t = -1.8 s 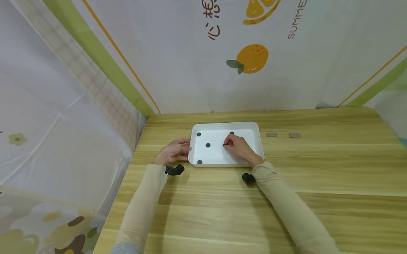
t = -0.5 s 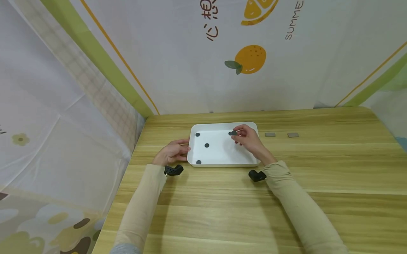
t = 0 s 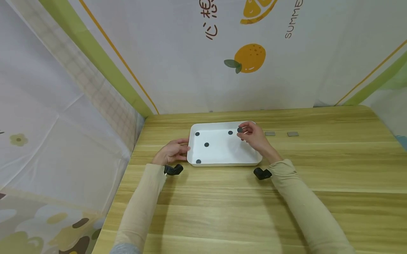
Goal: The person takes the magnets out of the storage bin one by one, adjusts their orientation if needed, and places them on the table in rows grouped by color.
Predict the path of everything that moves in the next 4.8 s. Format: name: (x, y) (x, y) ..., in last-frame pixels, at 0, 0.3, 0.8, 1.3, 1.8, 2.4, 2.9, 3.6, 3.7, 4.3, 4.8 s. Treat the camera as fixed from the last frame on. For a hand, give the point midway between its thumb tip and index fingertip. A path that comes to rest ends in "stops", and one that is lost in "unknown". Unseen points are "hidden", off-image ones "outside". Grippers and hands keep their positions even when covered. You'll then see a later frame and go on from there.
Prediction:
dark round magnet: (240, 130) (245, 129) (255, 128) (265, 128) (267, 133) (267, 140) stops
right hand: (235, 131) (241, 129) (250, 129) (261, 129) (263, 134) (264, 140) stops

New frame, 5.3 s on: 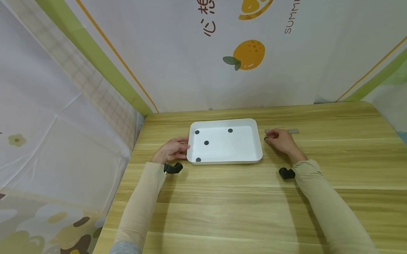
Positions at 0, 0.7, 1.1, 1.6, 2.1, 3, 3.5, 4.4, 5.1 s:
right hand: (264, 137) (243, 129) (215, 144) (200, 156) (195, 159) (195, 161) (197, 161) (199, 160) (200, 157)

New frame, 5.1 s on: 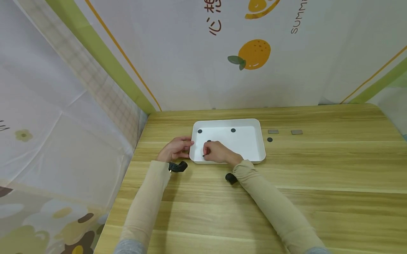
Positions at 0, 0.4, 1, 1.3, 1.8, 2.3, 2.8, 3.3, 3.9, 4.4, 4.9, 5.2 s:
dark round magnet: (204, 155) (208, 150) (215, 148) (217, 146) (220, 144) (226, 140) (234, 136) (245, 134) (260, 131) (271, 130) (278, 133) (280, 136)
right hand: (202, 156) (205, 151) (211, 150) (213, 148) (216, 147) (221, 142) (230, 138) (241, 136) (256, 132) (268, 131) (275, 134) (276, 136)

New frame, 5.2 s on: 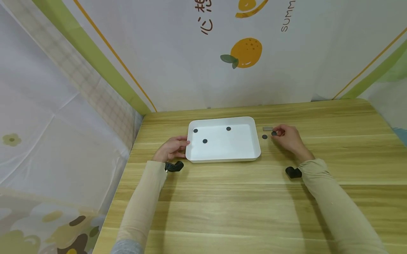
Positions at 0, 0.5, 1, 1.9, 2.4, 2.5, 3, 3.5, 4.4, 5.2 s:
right hand: (270, 134) (271, 136) (269, 137) (270, 137) (270, 137) (270, 137) (270, 135) (258, 127) (228, 128) (226, 129)

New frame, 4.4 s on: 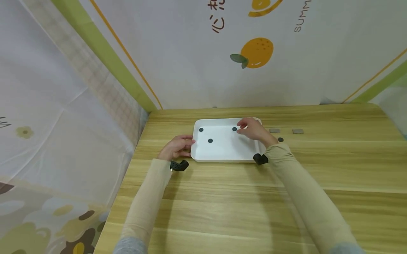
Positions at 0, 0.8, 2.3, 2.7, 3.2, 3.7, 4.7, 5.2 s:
dark round magnet: (235, 129) (235, 129) (236, 135) (237, 136) (237, 133) (239, 133) (246, 126) (250, 124)
right hand: (235, 129) (232, 130) (235, 136) (235, 136) (235, 134) (236, 134) (241, 128) (245, 126)

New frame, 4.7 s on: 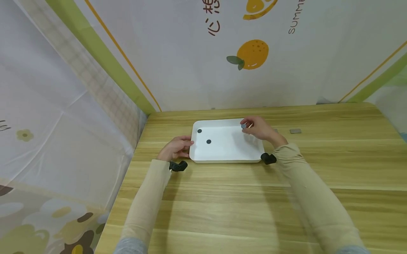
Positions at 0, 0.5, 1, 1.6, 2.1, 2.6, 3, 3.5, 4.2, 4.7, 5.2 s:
dark round magnet: (244, 126) (247, 125) (254, 122) (266, 122) (277, 124) (284, 127) (286, 131) (287, 136) stops
right hand: (239, 128) (242, 126) (249, 123) (262, 123) (272, 124) (278, 127) (281, 132) (283, 137) stops

